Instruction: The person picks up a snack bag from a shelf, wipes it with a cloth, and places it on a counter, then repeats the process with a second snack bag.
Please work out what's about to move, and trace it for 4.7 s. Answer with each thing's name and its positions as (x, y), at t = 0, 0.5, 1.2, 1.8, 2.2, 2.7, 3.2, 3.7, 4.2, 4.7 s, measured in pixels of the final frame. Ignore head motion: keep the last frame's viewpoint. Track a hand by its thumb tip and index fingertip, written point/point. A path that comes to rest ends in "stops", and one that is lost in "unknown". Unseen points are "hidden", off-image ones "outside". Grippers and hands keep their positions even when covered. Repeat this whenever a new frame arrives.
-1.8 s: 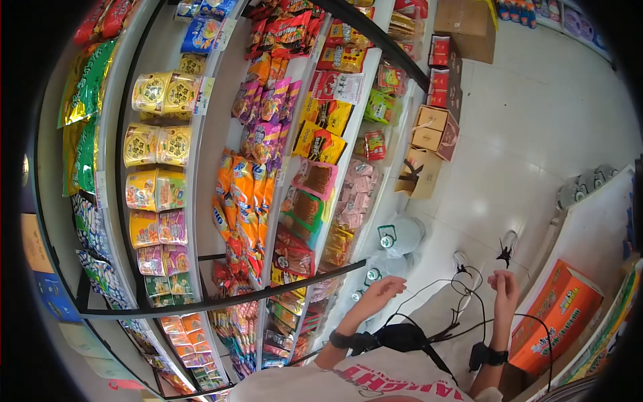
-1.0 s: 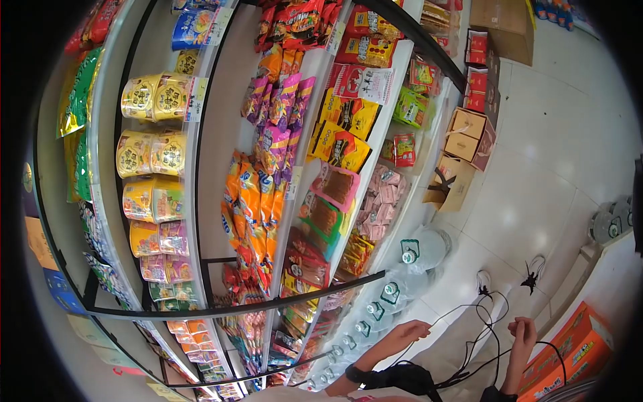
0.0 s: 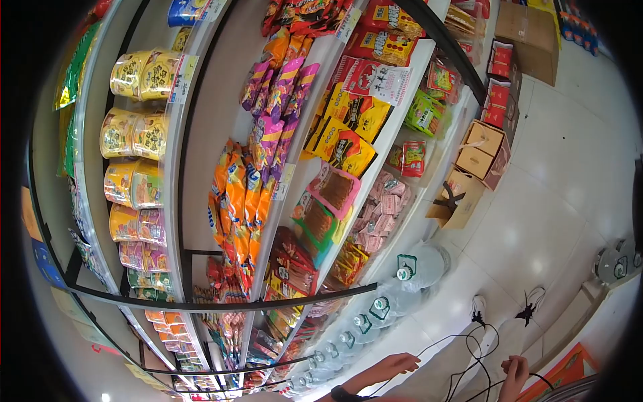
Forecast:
left hand: (412, 361)/(418, 362) (407, 364)/(414, 364) (357, 370)/(370, 366) (295, 356)/(315, 353) outside unknown
right hand: (515, 359)/(511, 357) (509, 358)/(506, 356) (503, 377)/(499, 372) unknown

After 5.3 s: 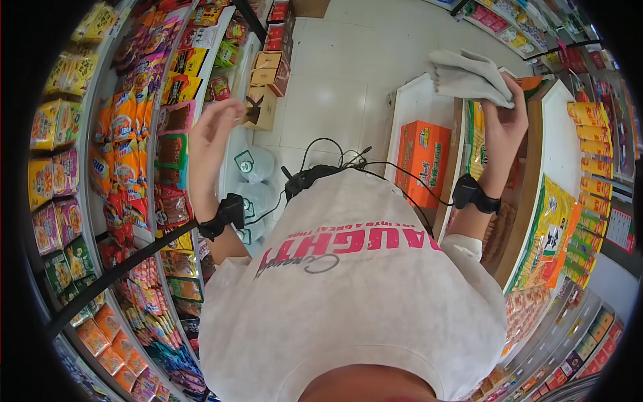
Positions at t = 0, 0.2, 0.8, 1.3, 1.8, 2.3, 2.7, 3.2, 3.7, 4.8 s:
light grey cloth: (469, 78) (458, 81) (479, 90) (487, 93) (498, 103) (510, 111) (509, 110) (508, 115) (505, 121) (432, 89)
left hand: (234, 112)/(240, 101) (325, 160)/(345, 146) (429, 273)/(433, 265) (448, 279)/(437, 272) (448, 297)/(438, 283) (388, 258)/(424, 242) (316, 308)/(406, 276) (298, 312)/(380, 276) (261, 322)/(331, 286) (192, 299)/(202, 250)
right hand: (485, 96)/(497, 75) (473, 97)/(483, 76) (485, 106)/(496, 86) (493, 108)/(504, 89) (500, 116)/(511, 98) (507, 127)/(519, 112) (505, 128)/(519, 112) (505, 132)/(519, 117) (503, 135)/(518, 118) (460, 102)/(473, 83)

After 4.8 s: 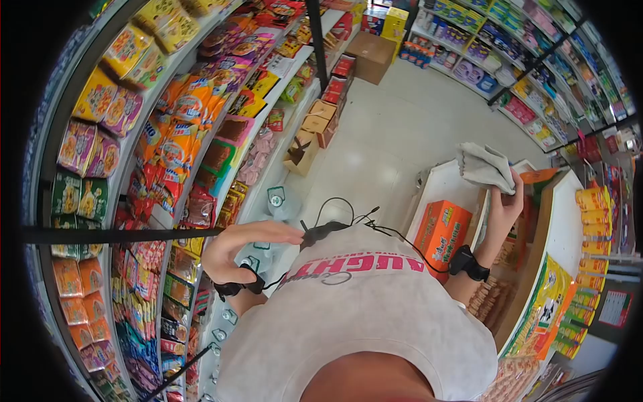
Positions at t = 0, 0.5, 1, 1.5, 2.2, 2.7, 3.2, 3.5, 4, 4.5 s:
light grey cloth: (485, 168) (449, 127) (381, 190) (337, 279) (247, 364) (198, 335) (182, 301) (183, 291) (192, 266) (189, 284)
red and yellow snack bag: (183, 265) (183, 265) (183, 265) (183, 265) (183, 265) (183, 265) (183, 265) (183, 265) (193, 277) (176, 288)
left hand: (255, 282)/(288, 240) (281, 290)/(295, 246) (360, 234)/(336, 207) (346, 291)/(331, 286) (252, 370)/(246, 363) (196, 339)/(192, 332) (179, 306)/(183, 310) (178, 296)/(184, 295) (196, 283)/(194, 278) (184, 303)/(179, 295)
right hand: (496, 182)/(507, 169) (462, 137)/(467, 119) (401, 178)/(393, 162) (349, 274)/(335, 269) (251, 368)/(246, 356) (200, 337)/(197, 327) (178, 302)/(183, 298) (184, 291)/(191, 288) (185, 260)/(191, 258) (186, 276)/(190, 275)

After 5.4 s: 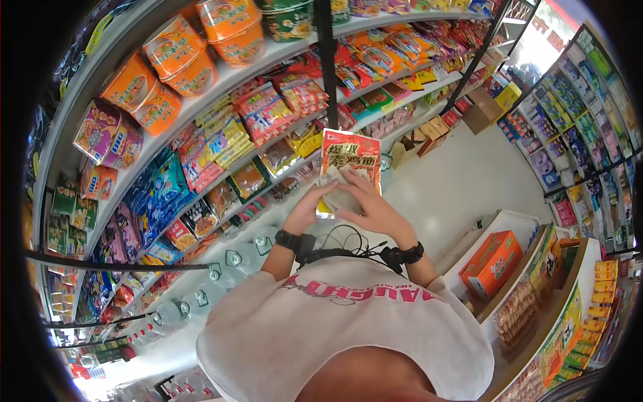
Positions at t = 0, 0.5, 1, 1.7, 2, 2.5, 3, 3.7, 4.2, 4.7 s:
light grey cloth: (343, 194) (374, 213) (375, 212) (408, 208) (441, 172) (448, 188) (435, 203) (393, 205) (424, 173) (471, 182)
red and yellow snack bag: (350, 169) (368, 190) (374, 184) (410, 153) (410, 164) (408, 161) (402, 164) (415, 178) (422, 213) (430, 220)
left hand: (333, 182)/(340, 178) (365, 204)/(363, 194) (371, 202)/(367, 192) (378, 169)/(402, 167) (395, 183)/(403, 175) (387, 177)/(397, 173) (405, 184)/(378, 145) (377, 179)/(401, 160) (411, 190)/(419, 183) (436, 226)/(439, 204)
right hand: (342, 212)/(342, 184) (561, 359)/(567, 341) (530, 398)/(541, 370) (391, 228)/(406, 193) (428, 190)/(445, 165) (447, 198)/(438, 181) (419, 216)/(432, 193) (394, 219)/(404, 176) (427, 189)/(431, 162) (464, 188)/(462, 176)

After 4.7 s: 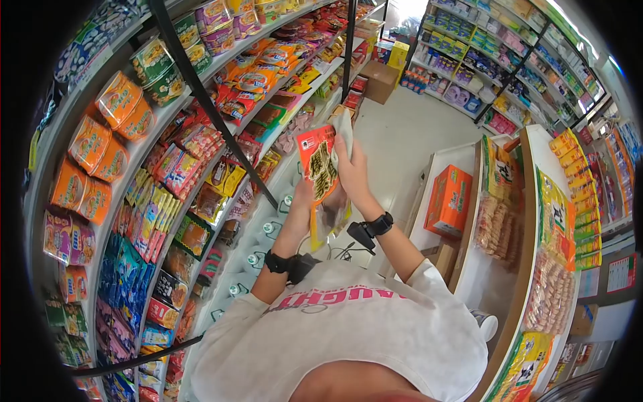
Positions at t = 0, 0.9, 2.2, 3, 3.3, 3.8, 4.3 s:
light grey cloth: (344, 132) (329, 167) (233, 193) (381, 159) (419, 179) (476, 184) (469, 167)
red and yellow snack bag: (323, 181) (296, 134) (224, 168) (320, 140) (381, 132) (436, 120) (438, 125)
left hand: (322, 180)/(323, 164) (301, 167)/(293, 154) (206, 184)/(220, 170) (327, 162)/(324, 146) (385, 152)/(380, 137) (436, 148)/(434, 133) (431, 138)/(436, 128)
right hand: (337, 139)/(336, 132) (332, 176)/(327, 157) (233, 204)/(223, 179) (373, 165)/(371, 162) (413, 176)/(406, 172) (478, 178)/(469, 175) (455, 165)/(452, 167)

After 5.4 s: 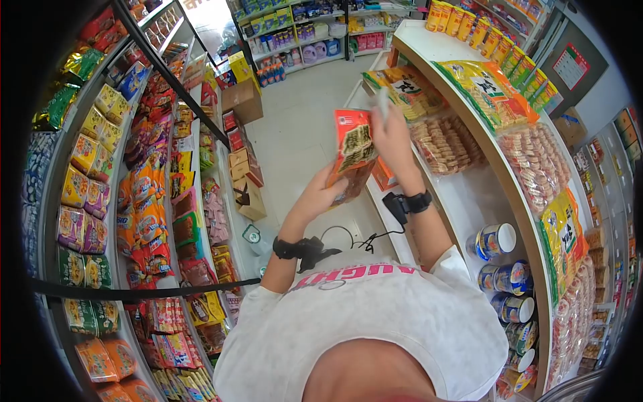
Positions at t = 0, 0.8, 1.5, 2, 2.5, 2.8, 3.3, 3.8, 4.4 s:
light grey cloth: (383, 105) (329, 151) (333, 147) (314, 156) (430, 135) (487, 136) (512, 133) (483, 110) (432, 112)
red and yellow snack bag: (354, 154) (320, 129) (275, 149) (293, 121) (394, 95) (468, 89) (510, 106) (501, 90) (478, 101)
left hand: (349, 179)/(349, 161) (308, 148)/(327, 136) (254, 157)/(279, 149) (303, 140)/(318, 139) (370, 98)/(381, 101) (444, 126)/(442, 117) (470, 101)/(461, 95) (376, 118)/(376, 122) (274, 254)/(279, 237)
right hand: (373, 112)/(381, 103) (326, 160)/(339, 125) (315, 162)/(318, 152) (310, 166)/(318, 135) (422, 139)/(418, 135) (478, 130)/(480, 126) (504, 124)/(503, 125) (478, 112)/(493, 109) (429, 106)/(433, 104)

